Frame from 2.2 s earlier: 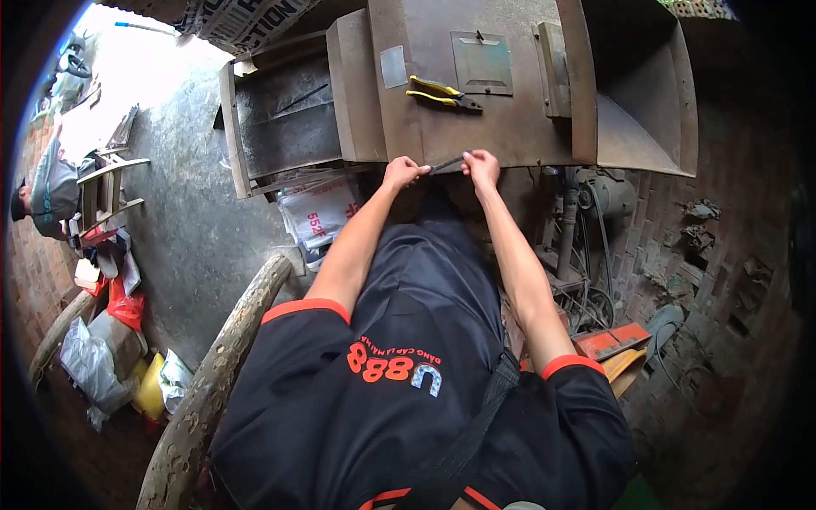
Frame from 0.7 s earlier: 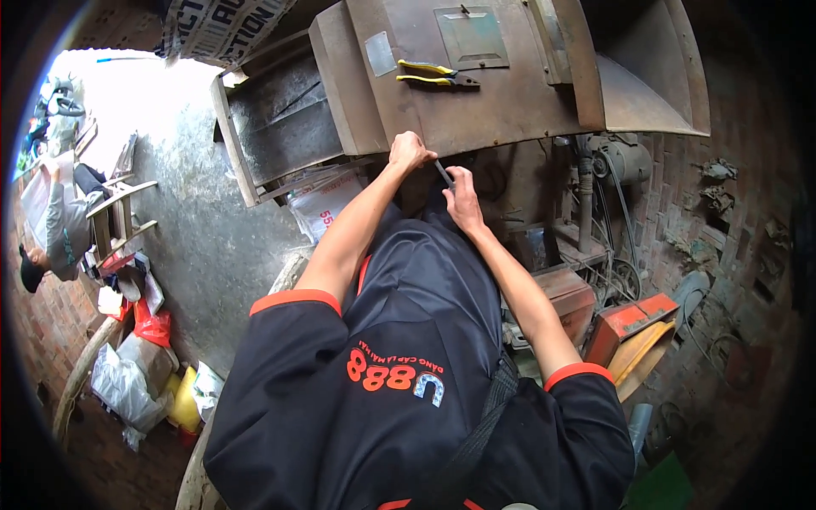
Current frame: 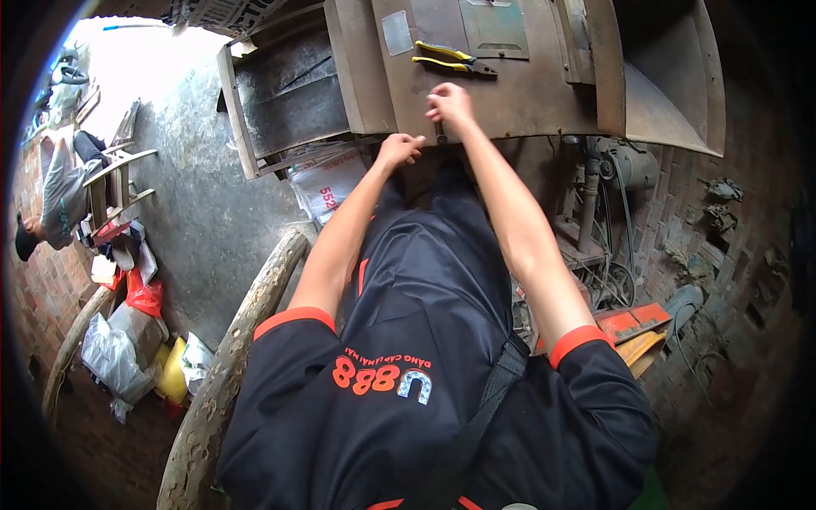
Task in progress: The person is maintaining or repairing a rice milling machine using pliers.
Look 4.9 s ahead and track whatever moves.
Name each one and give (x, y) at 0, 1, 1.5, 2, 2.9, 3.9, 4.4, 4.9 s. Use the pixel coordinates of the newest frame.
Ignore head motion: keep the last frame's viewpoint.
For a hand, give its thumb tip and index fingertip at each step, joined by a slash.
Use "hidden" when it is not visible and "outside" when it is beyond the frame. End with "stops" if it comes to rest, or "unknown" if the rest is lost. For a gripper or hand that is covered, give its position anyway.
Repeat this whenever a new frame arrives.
small metal wrench: (439, 125) (454, 160) (497, 178) (509, 173) (493, 153) stops
left hand: (425, 138)/(421, 148) (445, 141)/(439, 136) (450, 140)/(444, 141) (445, 139)/(430, 133) (490, 136)/(482, 116) (501, 137)/(506, 94) stops
right hand: (431, 100)/(432, 98) (460, 192)/(450, 184) (489, 195)/(486, 187) (503, 190)/(530, 170) (492, 167)/(483, 171) (488, 159)/(482, 173) (492, 164)/(488, 174) (491, 153)/(488, 165)

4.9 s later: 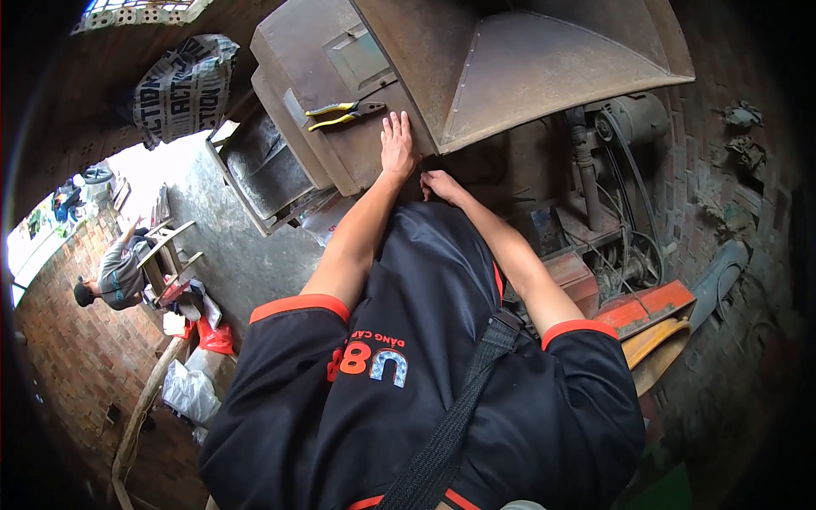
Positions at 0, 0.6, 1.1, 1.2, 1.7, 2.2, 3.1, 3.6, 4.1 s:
small metal wrench: (423, 175) (431, 168) (437, 155) (438, 151) (444, 142) (423, 131) (411, 170) (414, 169) (435, 161)
left hand: (418, 158)/(404, 114) (404, 151)/(402, 114) (398, 142)/(400, 117) (401, 150)/(397, 123) (336, 193)/(325, 177) (315, 239)/(306, 230) (324, 199)/(325, 193) (402, 159)/(402, 153) (421, 157)/(423, 168)
right hand: (420, 173)/(420, 187) (432, 170)/(437, 182) (445, 159)/(449, 156) (450, 154)/(452, 151) (456, 130)/(463, 131) (408, 112)/(411, 108) (400, 197)/(398, 193) (425, 174)/(420, 165) (441, 172)/(443, 156)

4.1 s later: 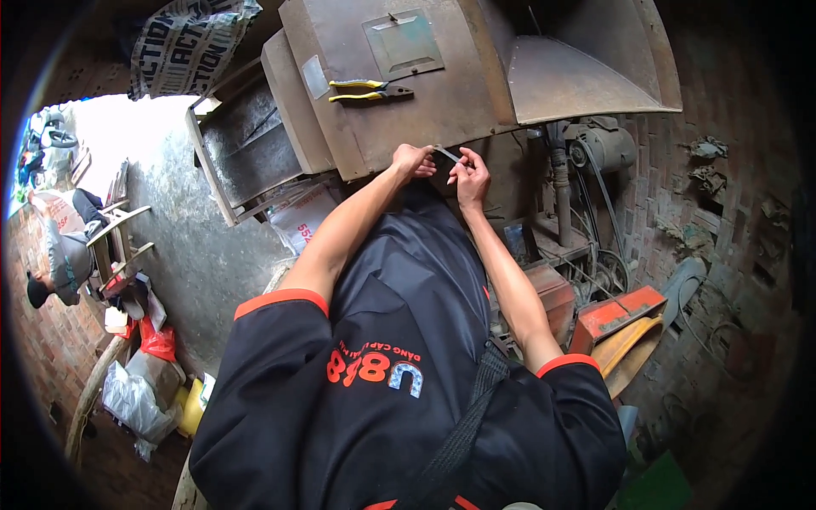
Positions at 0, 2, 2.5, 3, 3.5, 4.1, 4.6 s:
small metal wrench: (449, 154) (428, 174) (426, 175) (420, 174) (420, 177) (438, 170) (450, 144)
left hand: (433, 150)/(431, 162) (434, 155)/(418, 113) (431, 159)/(418, 114) (432, 158)/(418, 114) (430, 157)/(417, 113) (434, 150)/(414, 106) (434, 148)/(413, 109)
right hand: (458, 163)/(461, 149) (423, 183)/(421, 185) (421, 184)/(420, 184) (417, 181)/(415, 182) (416, 183)/(415, 183) (439, 178)/(436, 182) (459, 133)/(464, 135)

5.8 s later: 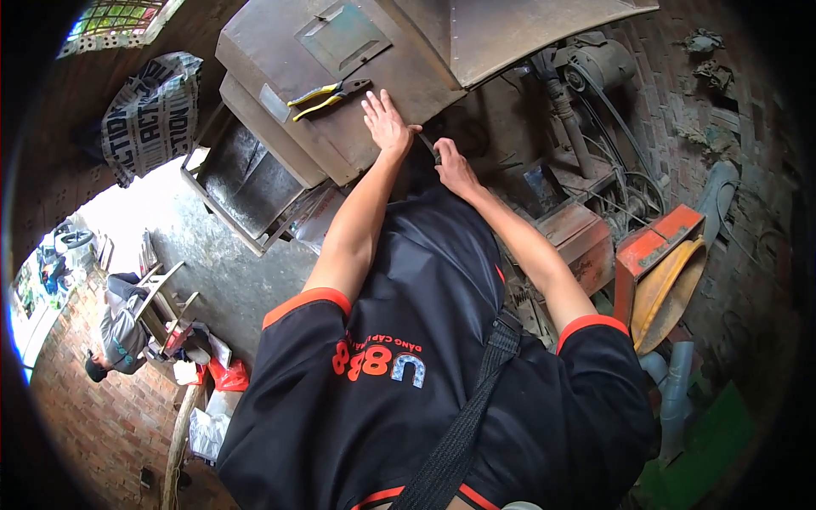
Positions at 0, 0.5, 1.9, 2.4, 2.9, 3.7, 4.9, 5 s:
small metal wrench: (430, 147) (423, 118) hidden (378, 103) (387, 139) (434, 131) (397, 92) (378, 106)
right hand: (438, 161)/(438, 149) (434, 97)/(436, 101) (406, 103)/(407, 92) (392, 113)/(390, 105) (394, 142)/(398, 131) (450, 134)/(450, 139) (391, 99)/(393, 87) (385, 113)/(383, 105)

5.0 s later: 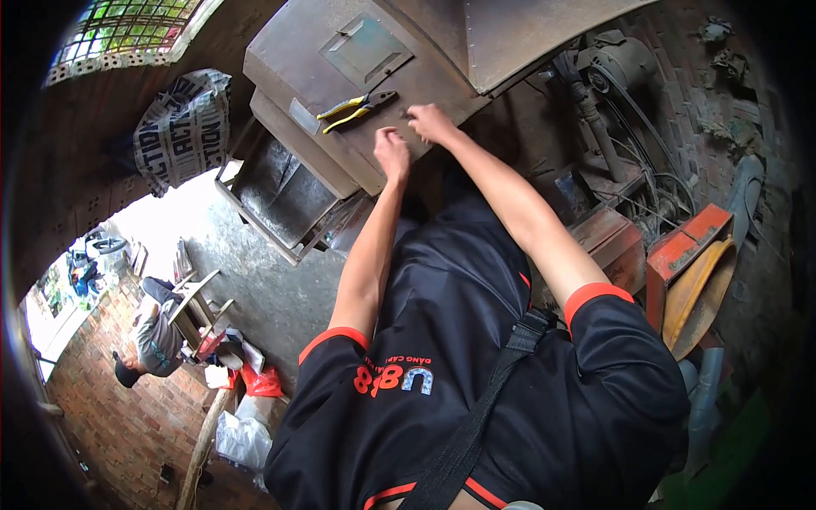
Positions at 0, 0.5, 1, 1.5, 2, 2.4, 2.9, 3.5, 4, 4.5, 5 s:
small metal wrench: (408, 116) (450, 143) (471, 123) (491, 142) (519, 198) (501, 183) (494, 179) (498, 197) (484, 188) (501, 110) (490, 108)
left hand: (394, 132)/(398, 129) (441, 132)/(425, 136) (438, 147)/(428, 143) (448, 129)/(446, 126) (452, 131)/(448, 131) (450, 131)/(446, 133) (449, 129)/(447, 131) (453, 126)/(451, 127) (451, 130)/(450, 132) (444, 132)/(436, 135) (414, 130)/(391, 129)
right hand: (415, 123)/(413, 115) (453, 164)/(452, 163) (474, 109)/(473, 110) (502, 145)/(498, 146) (517, 208)/(520, 206) (504, 197)/(506, 188) (499, 187)/(498, 181) (499, 203)/(500, 193) (490, 197)/(485, 193) (506, 120)/(504, 119) (494, 114)/(493, 124)

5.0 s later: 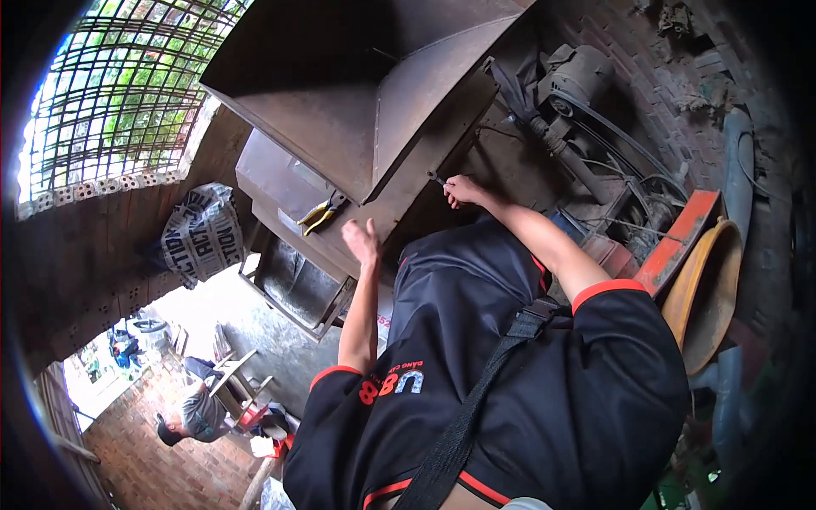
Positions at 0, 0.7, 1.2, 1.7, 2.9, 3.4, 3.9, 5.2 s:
small metal wrench: (439, 180) (437, 202) (438, 199) (429, 205) (448, 170) (440, 179) (430, 190) hidden
left hand: (374, 220)/(355, 224) (369, 233)/(342, 242) (367, 234)/(353, 238) (366, 233)/(352, 237) (368, 233)/(352, 237) (375, 257)/(359, 261) (373, 231)/(353, 236) (372, 221)/(346, 226)
right hand: (443, 185)/(445, 194) (430, 187)/(430, 201) (431, 190)/(432, 202) (426, 186)/(424, 202) (452, 170)/(460, 169) (467, 180)/(468, 178) (428, 219)/(426, 211) (363, 115)/(363, 104)

